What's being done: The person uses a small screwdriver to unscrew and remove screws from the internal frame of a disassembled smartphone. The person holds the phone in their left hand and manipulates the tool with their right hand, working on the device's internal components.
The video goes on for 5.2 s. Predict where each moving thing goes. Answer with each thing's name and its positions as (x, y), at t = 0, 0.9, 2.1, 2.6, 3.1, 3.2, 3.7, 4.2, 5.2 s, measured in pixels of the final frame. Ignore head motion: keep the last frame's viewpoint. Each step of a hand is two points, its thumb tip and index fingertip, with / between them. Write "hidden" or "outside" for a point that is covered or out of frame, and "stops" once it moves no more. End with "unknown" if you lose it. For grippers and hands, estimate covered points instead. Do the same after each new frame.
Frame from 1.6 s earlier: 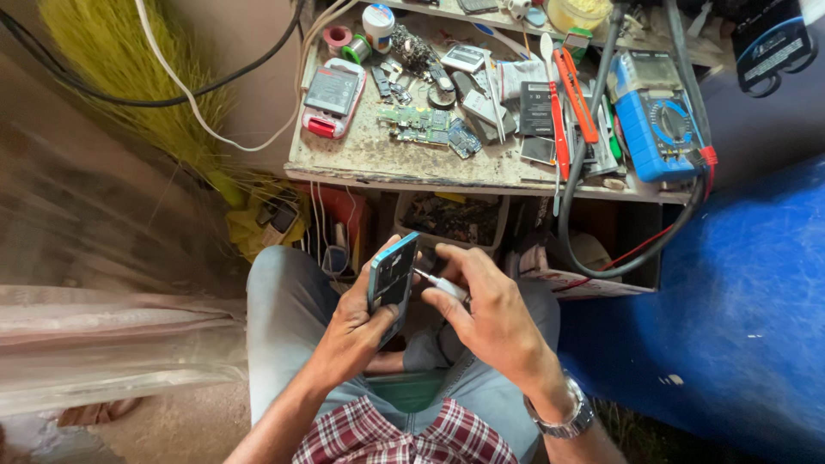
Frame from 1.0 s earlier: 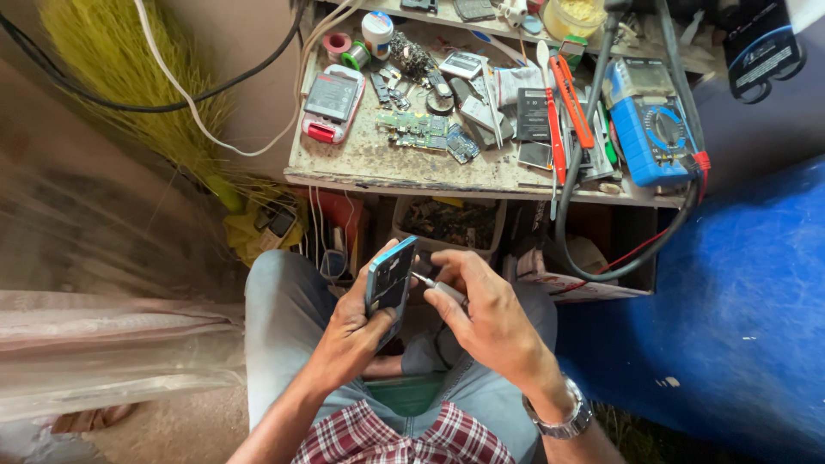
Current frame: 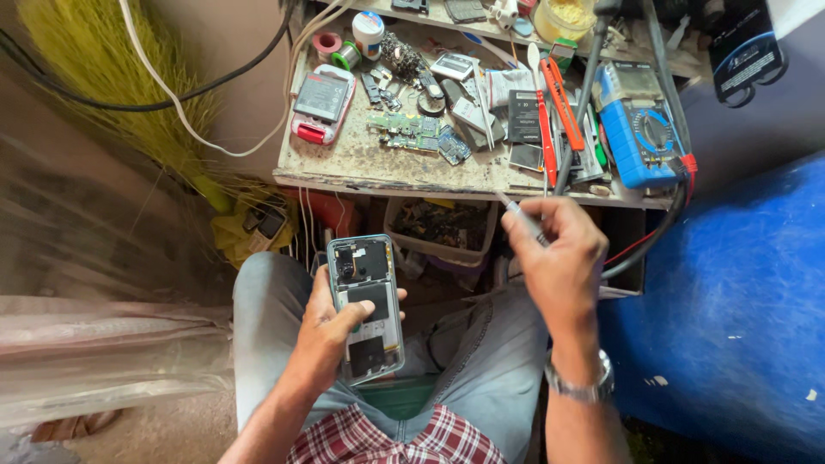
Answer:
opened blue smartphone: (366, 309) (377, 316) (391, 328) (391, 340) (388, 344) (388, 345) (391, 350) (403, 345) (400, 337)
small silver screwdriver: (526, 223) (453, 288) (436, 320) (436, 300) (457, 299) (457, 300) (450, 286) (453, 331) (447, 305)
left hand: (365, 305)/(362, 265) (383, 308)/(377, 255) (398, 309)/(401, 299) (399, 318)/(403, 305) (395, 321)/(401, 314) (394, 322)/(401, 313) (398, 332)/(358, 262) (393, 350)/(400, 329) (401, 340)/(395, 308)
right hand: (507, 218)/(521, 214) (449, 295)/(454, 280) (431, 326)/(435, 308) (420, 302)/(431, 287) (440, 299)/(450, 283) (438, 301)/(448, 285) (430, 300)/(438, 279) (427, 353)/(423, 330) (435, 325)/(433, 298)

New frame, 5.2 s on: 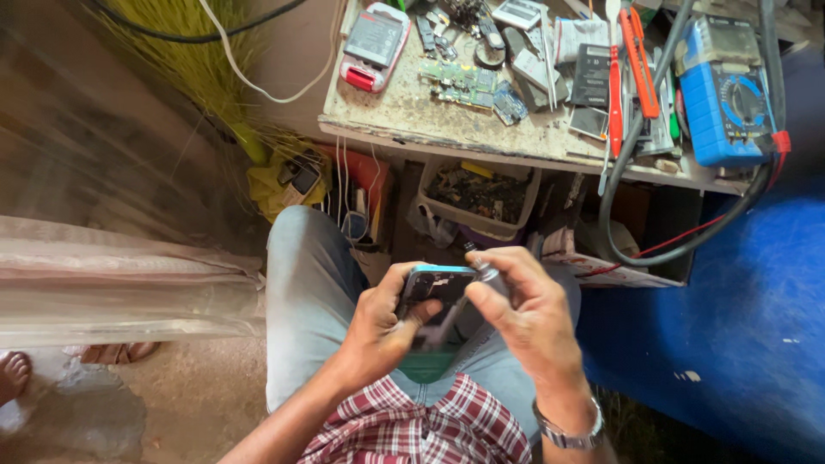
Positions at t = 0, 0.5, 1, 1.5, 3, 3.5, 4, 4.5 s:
opened blue smartphone: (432, 302) (418, 321) (417, 321) (416, 306) (414, 289) (416, 286) (418, 287) (398, 313)
small silver screwdriver: (487, 272) (487, 290) (484, 287) (478, 284) (474, 278) (465, 272) (475, 276) (584, 192)
left hand: (433, 305)/(429, 272) (426, 293)/(418, 262) (426, 296)/(414, 261) (423, 295)/(412, 255) (419, 292)/(411, 245) (421, 292)/(412, 245) (423, 291)/(414, 242) (403, 283)/(375, 226)
right hand: (472, 291)/(472, 264) (473, 294)/(484, 269) (468, 289)/(477, 265) (461, 286)/(472, 265) (461, 276)/(470, 260) (461, 273)/(468, 254) (464, 275)/(475, 249) (567, 182)/(583, 177)

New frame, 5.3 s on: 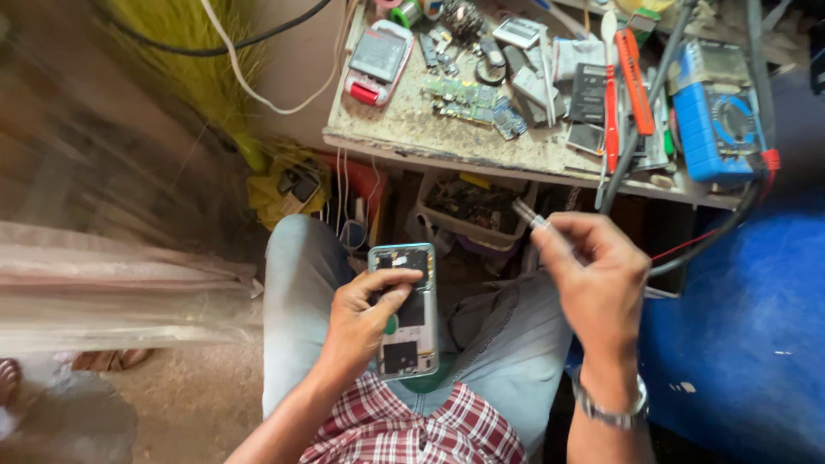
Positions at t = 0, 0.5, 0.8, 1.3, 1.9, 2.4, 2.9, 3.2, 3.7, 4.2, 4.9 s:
opened blue smartphone: (404, 312) (417, 325) (413, 325) (408, 328) (406, 329) (408, 322) (407, 303) (409, 292) (413, 279) stops
small silver screwdriver: (544, 228) (462, 311) (458, 311) (464, 315) (454, 299) (447, 298) (443, 299) (441, 293) (450, 291) (446, 285) (453, 291)
left hand: (406, 292)/(416, 279) (423, 299)/(432, 289) (420, 299)/(425, 294) (418, 301)/(423, 297) (415, 308)/(423, 294) (412, 314)/(423, 293) (408, 314)/(420, 288) (405, 319)/(420, 282) (405, 322)/(426, 280) (405, 314)/(429, 278) (399, 317)/(427, 278)
right hand: (543, 232)/(554, 226) (463, 311)/(460, 303) (458, 312)/(457, 302) (451, 321)/(457, 301) (443, 299)/(449, 282) (432, 300)/(438, 282) (425, 307)/(441, 279) (429, 290)/(438, 277) (437, 297)/(448, 263) (440, 279)/(445, 268) (437, 297)/(448, 260)

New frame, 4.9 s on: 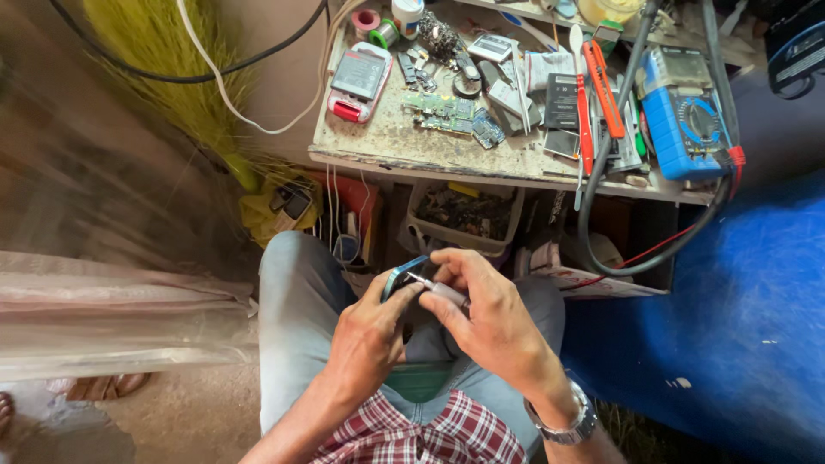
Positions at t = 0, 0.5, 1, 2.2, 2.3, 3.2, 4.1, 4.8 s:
opened blue smartphone: (405, 282) (383, 328) (384, 324) (411, 326) (411, 327) (405, 326) (407, 302) (408, 299)
small silver screwdriver: (445, 293) (565, 187) (555, 181) (462, 316) (459, 317) (465, 305) (455, 297) (455, 293)
left hand: (395, 321)/(420, 282) (390, 299)/(397, 281) (387, 297)/(397, 284) (418, 301)/(421, 298) (419, 302)/(422, 297) (412, 311)/(408, 261) (401, 311)/(403, 257) (401, 306)/(397, 249)
right hand: (429, 299)/(439, 263) (548, 174)/(562, 173) (541, 174)/(553, 170) (450, 321)/(455, 305) (451, 319)/(455, 303) (451, 304)/(458, 291) (443, 302)/(456, 274) (446, 290)/(458, 259)

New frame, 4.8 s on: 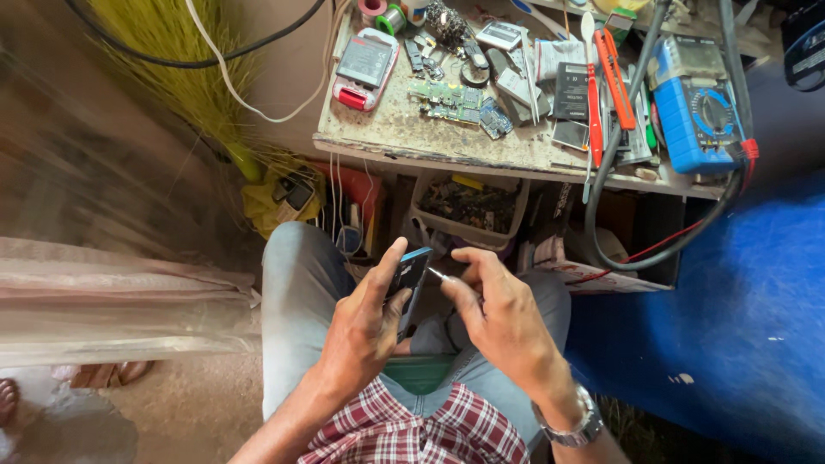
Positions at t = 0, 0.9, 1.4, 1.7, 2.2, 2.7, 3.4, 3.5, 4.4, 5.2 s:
opened blue smartphone: (409, 291) (410, 288) (378, 322) (384, 314) (406, 312) (401, 312) (403, 316) (403, 316) (406, 315) (402, 297)
small silver screwdriver: (456, 285) (464, 283) (562, 174) (558, 176) (455, 311) (458, 310) (457, 315) (458, 315) (424, 309) (422, 309)
left hand: (402, 298)/(397, 240) (407, 300)/(401, 240) (377, 293)/(375, 257) (383, 292)/(392, 282) (418, 295)/(418, 280) (411, 294)/(416, 284) (413, 299)/(416, 291) (412, 299)/(416, 291) (405, 315)/(422, 297) (400, 317)/(414, 292)
right hand: (447, 282)/(460, 251) (453, 284)/(463, 258) (545, 162)/(563, 158) (542, 165)/(561, 162) (437, 313)/(452, 296) (448, 316)/(457, 295) (446, 318)/(451, 299) (447, 318)/(451, 299) (412, 313)/(419, 293) (408, 316)/(412, 291)

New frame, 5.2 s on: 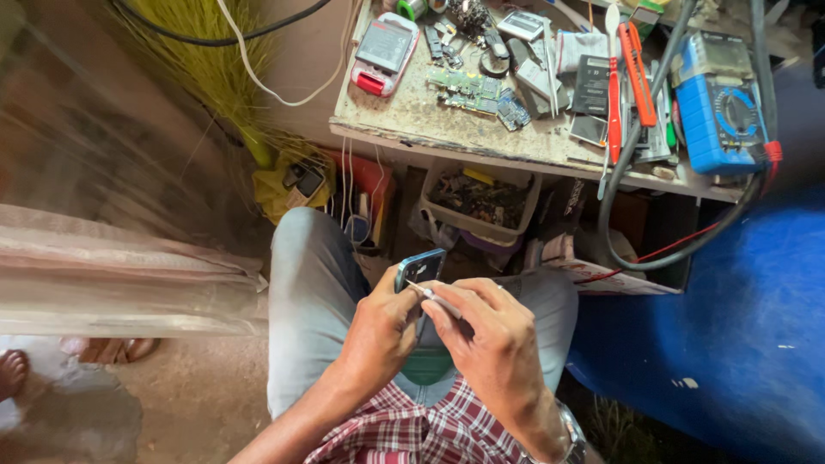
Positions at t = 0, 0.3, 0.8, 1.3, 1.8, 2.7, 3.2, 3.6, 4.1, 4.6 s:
opened blue smartphone: (420, 289) (423, 289) (421, 281) (417, 273) (415, 270) (417, 268) (417, 268) (398, 314) (397, 306) (415, 304)
small silver screwdriver: (442, 302) (446, 303) (447, 303) (441, 299) (435, 296) (440, 294) (440, 291) (575, 194) (588, 166) (457, 296)
left hand: (417, 308)/(432, 284) (419, 309)/(435, 286) (414, 312)/(435, 283) (411, 315)/(426, 282) (408, 319)/(423, 277) (406, 304)/(425, 277) (407, 307)/(426, 277) (404, 293)/(414, 283) (400, 288)/(412, 277) (419, 285)/(426, 273)
right hand: (427, 308)/(433, 282) (432, 308)/(438, 282) (427, 313)/(439, 283) (425, 307)/(437, 284) (427, 289)/(430, 279) (428, 295)/(438, 265) (430, 292)/(437, 262) (561, 189)/(576, 184) (577, 158)/(594, 150) (459, 301)/(457, 286)

